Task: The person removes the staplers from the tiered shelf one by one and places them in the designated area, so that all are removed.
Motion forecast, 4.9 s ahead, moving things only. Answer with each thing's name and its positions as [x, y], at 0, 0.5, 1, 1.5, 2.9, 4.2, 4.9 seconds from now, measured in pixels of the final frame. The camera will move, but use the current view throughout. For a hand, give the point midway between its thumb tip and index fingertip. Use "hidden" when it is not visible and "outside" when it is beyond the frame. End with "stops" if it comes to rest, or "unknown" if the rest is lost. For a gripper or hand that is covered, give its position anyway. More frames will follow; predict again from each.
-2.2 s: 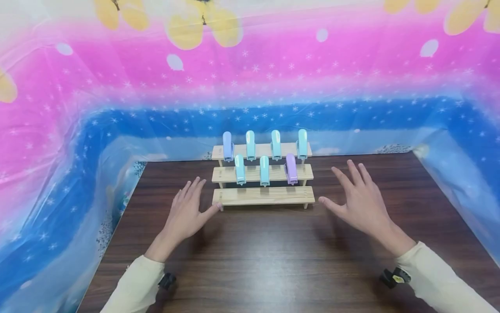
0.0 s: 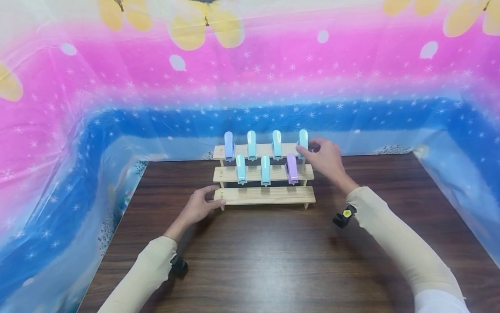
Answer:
light blue stapler: [303, 143] [303, 143] [310, 143] [322, 144] [329, 174] [328, 183] [328, 181]
right hand: [294, 146] [295, 147] [301, 146] [312, 148] [323, 172] [321, 182] [326, 160]

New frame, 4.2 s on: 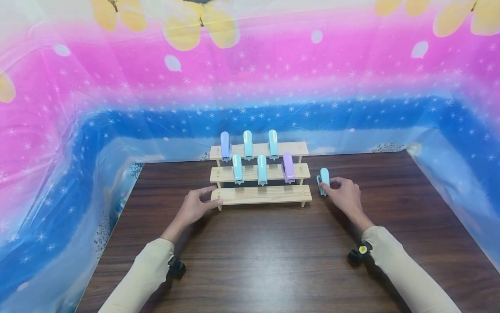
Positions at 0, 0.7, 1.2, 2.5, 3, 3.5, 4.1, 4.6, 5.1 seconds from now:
light blue stapler: [273, 143] [273, 143] [273, 143] [273, 143] [273, 142] [279, 134] [306, 132] [330, 139] [341, 153]
right hand: [317, 181] [321, 159] [296, 146] [266, 146] [267, 146] [272, 139] [297, 136] [320, 142] [333, 154]

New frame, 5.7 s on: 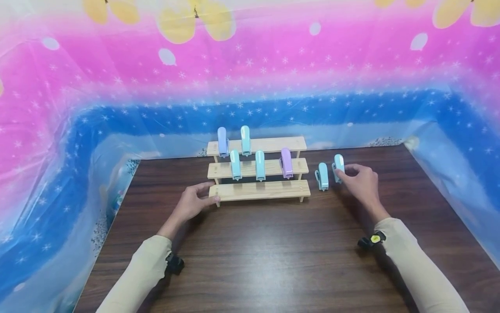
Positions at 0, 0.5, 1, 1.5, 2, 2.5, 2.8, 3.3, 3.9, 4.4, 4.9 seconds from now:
right hand: [331, 168] [330, 175] [329, 175] [333, 163] [318, 149] [288, 140] [274, 135] [254, 131] [243, 138] [240, 142] [239, 144]

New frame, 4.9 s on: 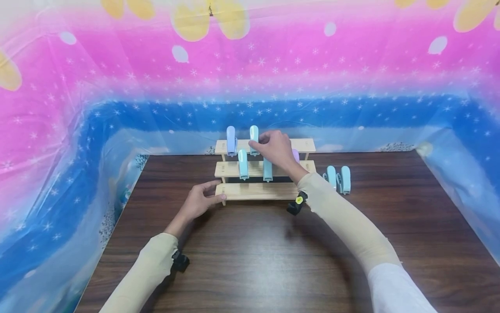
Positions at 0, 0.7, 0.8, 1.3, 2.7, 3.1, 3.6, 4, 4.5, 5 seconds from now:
light blue stapler: [254, 139] [255, 138] [254, 138] [258, 130] [311, 124] [327, 128] [342, 137] [352, 141] [361, 151] [363, 163]
right hand: [248, 144] [248, 143] [249, 142] [253, 135] [302, 128] [317, 132] [332, 138] [343, 143] [352, 151] [355, 162]

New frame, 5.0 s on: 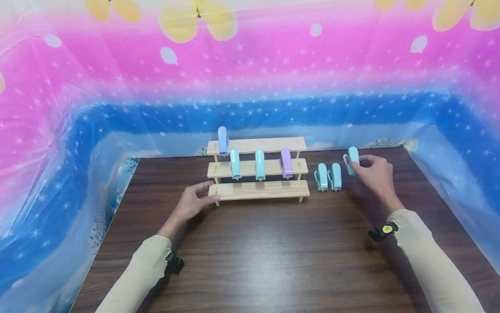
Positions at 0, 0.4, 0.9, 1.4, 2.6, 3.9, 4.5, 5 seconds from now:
light blue stapler: [352, 160] [350, 169] [350, 174] stops
right hand: [344, 160] [343, 168] [342, 173] [342, 174] [341, 161] [283, 148] [253, 141] [234, 139]

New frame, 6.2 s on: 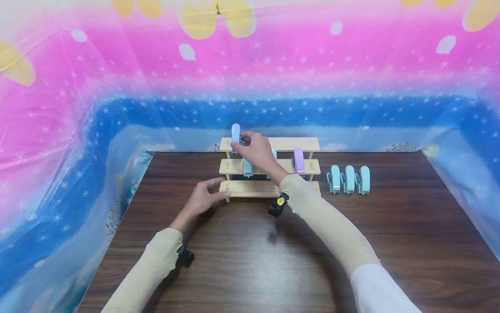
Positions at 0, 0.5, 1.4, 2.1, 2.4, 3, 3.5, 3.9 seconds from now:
periwinkle stapler: [235, 137] [236, 137] [236, 138] [243, 125] [248, 122] [271, 120] [290, 121] [309, 124]
right hand: [232, 140] [230, 141] [230, 141] [238, 129] [243, 127] [264, 124] [283, 126] [300, 128]

